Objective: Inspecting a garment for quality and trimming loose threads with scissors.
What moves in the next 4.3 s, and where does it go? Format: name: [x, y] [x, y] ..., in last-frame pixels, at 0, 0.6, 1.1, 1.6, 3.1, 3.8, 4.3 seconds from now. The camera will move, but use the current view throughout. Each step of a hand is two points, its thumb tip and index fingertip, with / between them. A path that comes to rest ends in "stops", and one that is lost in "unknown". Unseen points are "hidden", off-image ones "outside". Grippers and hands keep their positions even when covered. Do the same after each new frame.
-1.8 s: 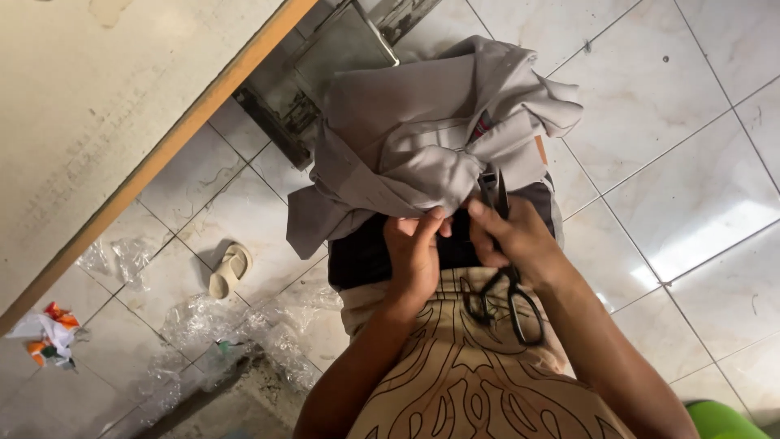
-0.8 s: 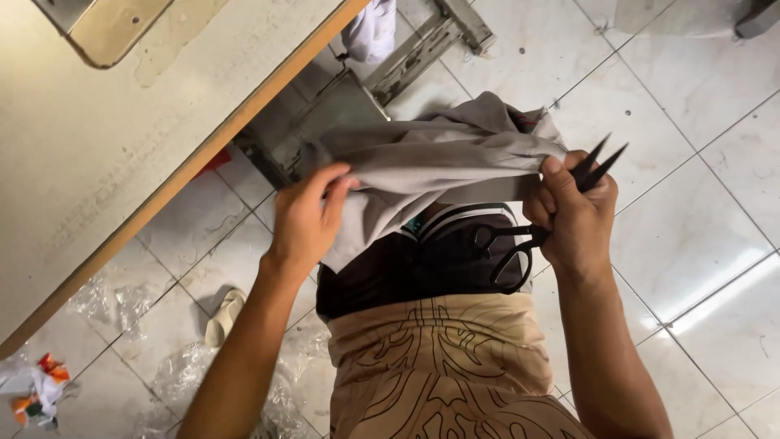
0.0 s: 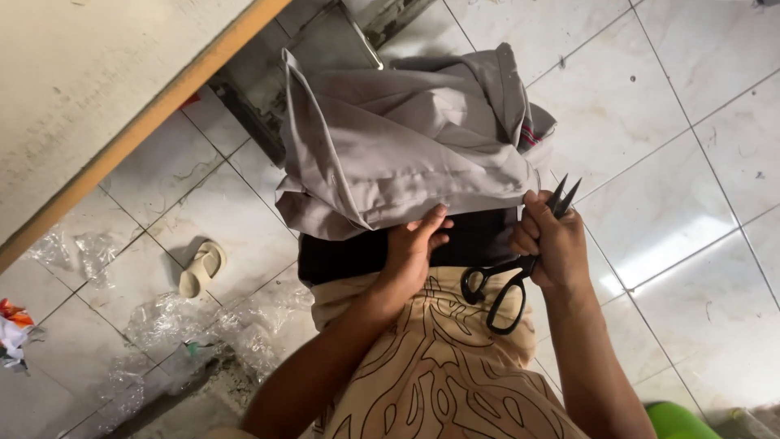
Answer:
black scissors: [524, 259] [475, 249] [482, 256] [466, 254] [449, 264] stops
left hand: [441, 212]/[444, 210] [444, 226]/[434, 194] [439, 201]/[442, 203] [424, 184]/[423, 178] [414, 190]/[420, 198] [413, 192]/[414, 210] [411, 180]/[418, 205]
right hand: [532, 194]/[533, 207] [448, 198]/[463, 219] [495, 197]/[471, 209] [442, 201]/[438, 215] [430, 194]/[422, 210] [423, 199]/[416, 212] [424, 201]/[415, 205]

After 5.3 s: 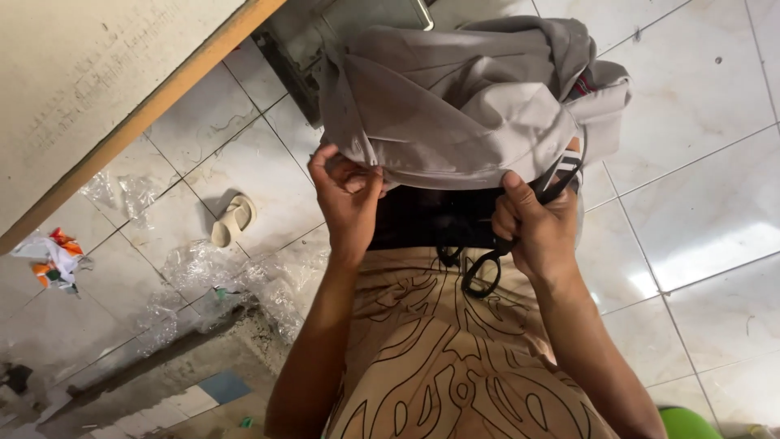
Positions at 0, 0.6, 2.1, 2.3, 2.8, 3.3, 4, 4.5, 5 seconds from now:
black scissors: [512, 232] [537, 236] [500, 247] [501, 249] [501, 256] [498, 259] [494, 262] [490, 262] [504, 273]
left hand: [374, 162]/[339, 153] [422, 193]/[381, 217] [454, 191]/[442, 165] [456, 190]/[444, 163] [453, 188]/[440, 163] [449, 188]/[438, 164] [453, 189]/[433, 162] [458, 189]/[429, 158] [472, 199]/[464, 176]
right hand: [507, 171]/[519, 207] [535, 180]/[546, 215] [466, 187]/[469, 233] [464, 192]/[472, 235] [464, 196]/[476, 241] [461, 201]/[471, 243] [459, 199]/[465, 241] [476, 202]/[459, 204] [494, 213]/[487, 211]

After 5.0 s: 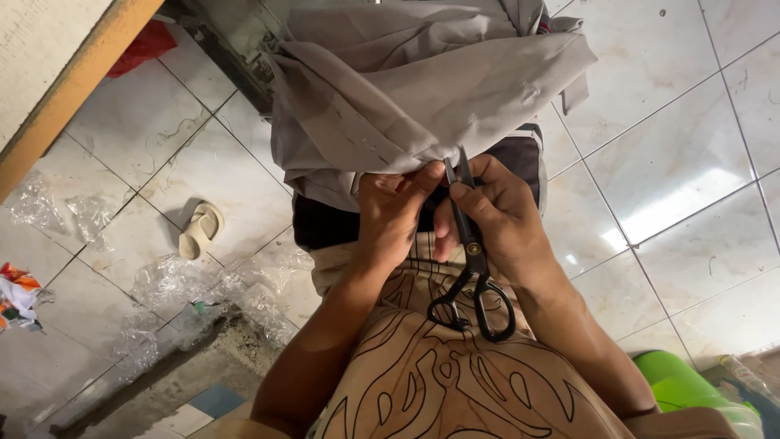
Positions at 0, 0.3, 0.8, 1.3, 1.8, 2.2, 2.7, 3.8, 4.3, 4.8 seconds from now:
gray shirt: [420, 88] [421, 89] [421, 89] [420, 95] [420, 89] [419, 94] [417, 90] [418, 99] [414, 89] [404, 86]
black scissors: [472, 248] [476, 251] [474, 244] [466, 244] [471, 241] [469, 242] [497, 223] [457, 224] [447, 229] [435, 202]
left hand: [432, 176]/[420, 153] [436, 168]/[421, 144] [430, 167]/[419, 149] [425, 179]/[414, 163] [424, 164]/[430, 166] [424, 174]/[414, 151] [434, 211]/[427, 216] [426, 176]/[424, 195] [414, 136]/[412, 154] [410, 148]/[405, 160]
right hand: [454, 187]/[448, 187] [453, 194]/[441, 203] [448, 176]/[440, 186] [438, 176]/[434, 189] [444, 179]/[438, 189] [442, 173]/[437, 181] [474, 161]/[484, 196] [407, 202]/[420, 206] [419, 201]/[414, 216] [418, 176]/[407, 201]

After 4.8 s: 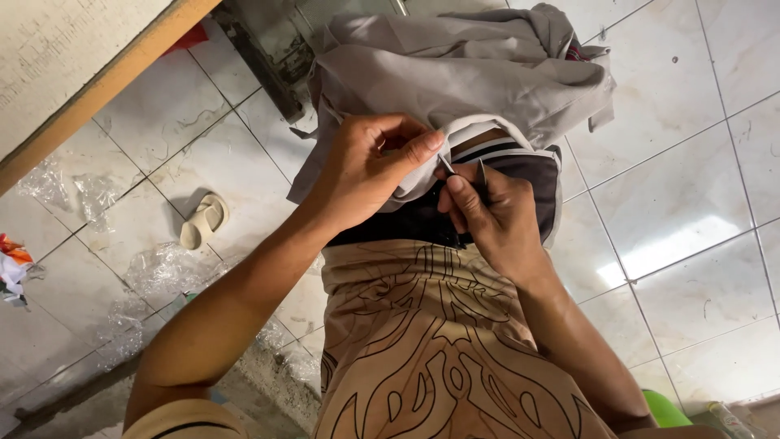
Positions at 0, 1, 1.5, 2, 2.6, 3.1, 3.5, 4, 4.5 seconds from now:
gray shirt: [451, 85] [461, 86] [469, 86] [468, 87] [456, 88] [461, 84] stops
black scissors: [463, 201] [474, 214] [478, 235] [470, 232] [499, 246] [479, 244] [483, 237] [474, 229] [472, 229]
left hand: [450, 145]/[441, 157] [445, 167]/[443, 133] [419, 166]/[428, 160] [413, 171]/[427, 170] [399, 147]/[400, 151] [423, 153]/[417, 180] [434, 148]/[429, 178] [413, 148]/[415, 149] [411, 152]/[424, 161]
right hand: [450, 175]/[435, 198] [457, 170]/[447, 211] [447, 166]/[438, 189] [431, 166]/[426, 186] [472, 183]/[462, 198] [447, 188]/[434, 204] [445, 181]/[429, 185] [459, 150]/[445, 162] [455, 150]/[444, 168]

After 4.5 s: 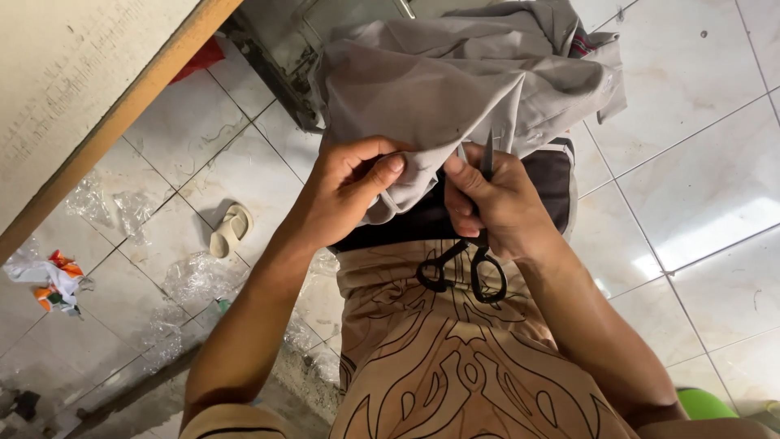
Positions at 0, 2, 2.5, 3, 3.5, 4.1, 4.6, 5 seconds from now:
gray shirt: [461, 91] [416, 133] [455, 93] [579, 124] [474, 133] [469, 157] [464, 156] [442, 162]
black scissors: [475, 232] hidden hidden outside stops
left hand: [407, 159]/[421, 167] [417, 253]/[418, 227] [410, 125]/[395, 109] [483, 126]/[469, 67] [449, 191]/[435, 162] [384, 245]/[384, 231] [425, 210]/[407, 208] [290, 297]/[268, 272]
right hand: [453, 154]/[444, 172] outside [541, 81]/[567, 32] [594, 396]/[600, 336] [511, 201]/[503, 164] [346, 309]/[346, 297] [455, 211]/[455, 222] [316, 326]/[308, 319]

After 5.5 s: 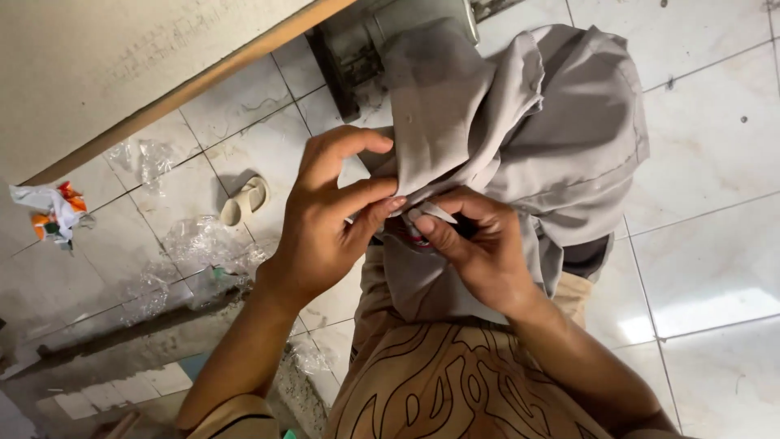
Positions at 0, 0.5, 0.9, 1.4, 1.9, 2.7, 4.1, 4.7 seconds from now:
gray shirt: [512, 152] [527, 144] [531, 141] [527, 124] [204, 186] outside [517, 134] [523, 101]
left hand: [396, 196]/[394, 183] [447, 215]/[458, 193] [460, 203]/[467, 182] [440, 170]/[453, 150] unknown
right hand: [423, 223]/[414, 207] [466, 213]/[460, 217] [469, 198]/[462, 205] [455, 177]/[469, 165] unknown

